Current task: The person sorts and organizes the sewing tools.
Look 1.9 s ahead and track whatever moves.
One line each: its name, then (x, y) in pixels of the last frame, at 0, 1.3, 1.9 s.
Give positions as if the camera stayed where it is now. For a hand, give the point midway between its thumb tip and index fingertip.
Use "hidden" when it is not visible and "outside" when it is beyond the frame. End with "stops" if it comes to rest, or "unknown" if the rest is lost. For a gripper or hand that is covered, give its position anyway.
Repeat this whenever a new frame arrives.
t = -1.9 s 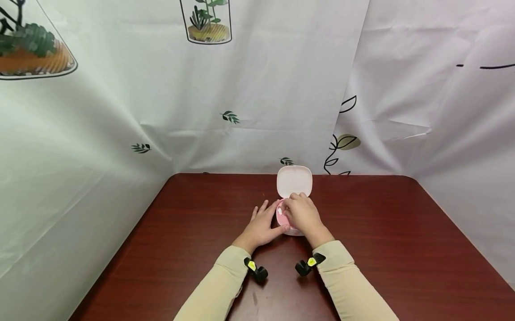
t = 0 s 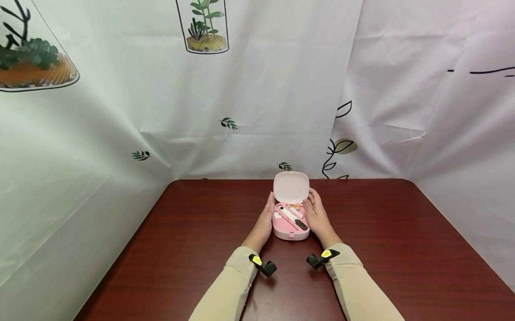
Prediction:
left hand: (269, 198) (281, 222) unknown
right hand: (304, 194) (291, 195) unknown

